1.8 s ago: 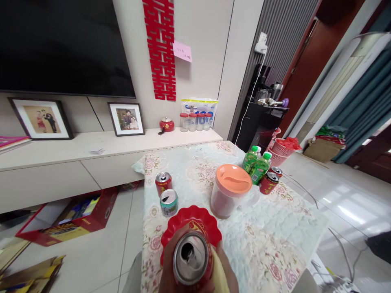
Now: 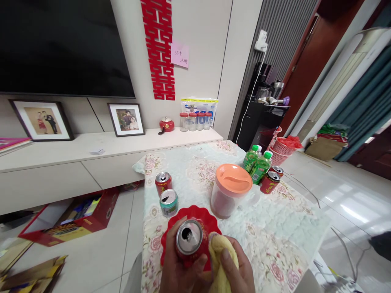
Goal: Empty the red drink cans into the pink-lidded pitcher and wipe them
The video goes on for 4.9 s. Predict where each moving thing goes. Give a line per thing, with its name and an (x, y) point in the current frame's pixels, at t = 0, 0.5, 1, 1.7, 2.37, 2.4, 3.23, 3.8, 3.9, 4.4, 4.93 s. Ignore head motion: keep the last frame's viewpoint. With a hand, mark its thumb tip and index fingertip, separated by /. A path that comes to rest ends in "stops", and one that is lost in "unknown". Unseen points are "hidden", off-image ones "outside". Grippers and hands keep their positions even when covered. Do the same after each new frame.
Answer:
red drink can: (191, 242) (196, 235) (196, 234) (196, 233) (198, 234) (198, 234) (197, 235) (199, 236) (199, 235) (197, 235) (200, 239)
yellow cloth: (221, 262) (216, 289) (216, 291) (219, 286) outside outside outside outside outside outside (218, 285)
left hand: (200, 250)/(179, 224) (204, 244)/(193, 214) (205, 243)/(198, 217) (206, 241)/(197, 217) (206, 240)/(195, 218) (206, 241)/(195, 219) (209, 243)/(198, 220) (206, 246)/(197, 222) (207, 245)/(197, 223) (204, 239)/(197, 222) (202, 248)/(197, 222)
right hand: (222, 246)/(214, 243) (219, 236)/(212, 229) (206, 232)/(202, 235) (210, 224)/(202, 225) (210, 242)/(204, 241) (209, 242)/(202, 242) (210, 245)/(202, 244) (211, 243)/(205, 246) (214, 243)/(207, 247) (206, 244)/(200, 249) (214, 223)/(208, 226)

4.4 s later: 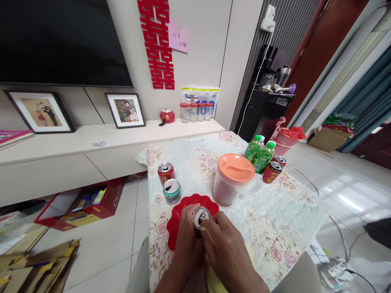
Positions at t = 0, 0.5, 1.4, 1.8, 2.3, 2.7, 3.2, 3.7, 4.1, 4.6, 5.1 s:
yellow cloth: (215, 278) (220, 263) (219, 261) (214, 264) (215, 258) (214, 263) (214, 258) (212, 256) (214, 248) (213, 255) (215, 255)
left hand: (207, 224)/(200, 209) (205, 232)/(199, 209) (203, 230)/(196, 207) (204, 229)/(196, 209) (201, 227)/(197, 206) (202, 228)/(199, 209) (201, 227)/(196, 208) (202, 229)/(198, 208) (207, 225)/(198, 205) (203, 229)/(192, 208) (206, 224)/(198, 207)
right hand: (208, 228)/(203, 232) (216, 210)/(210, 212) (211, 213)/(201, 210) (212, 222)/(204, 216) (213, 215)/(205, 204) (210, 222)/(202, 219) (210, 215)/(201, 207) (211, 215)/(202, 211) (209, 208)/(199, 205) (208, 217)/(200, 220) (209, 216)/(199, 215)

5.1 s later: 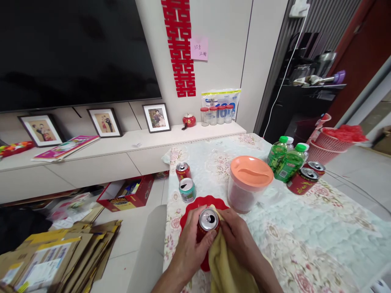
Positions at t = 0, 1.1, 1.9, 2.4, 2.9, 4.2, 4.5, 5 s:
left hand: (215, 227)/(209, 208) (211, 226)/(205, 208) (209, 226)/(205, 206) (209, 231)/(202, 205) (209, 232)/(205, 210) (210, 225)/(206, 203) (208, 230)/(204, 201) (213, 226)/(208, 204)
right hand: (220, 219)/(211, 217) (223, 229)/(216, 228) (222, 229)/(214, 226) (221, 222)/(212, 212) (223, 225)/(215, 222) (223, 220)/(214, 209) (222, 224)/(213, 217) (225, 218)/(216, 211)

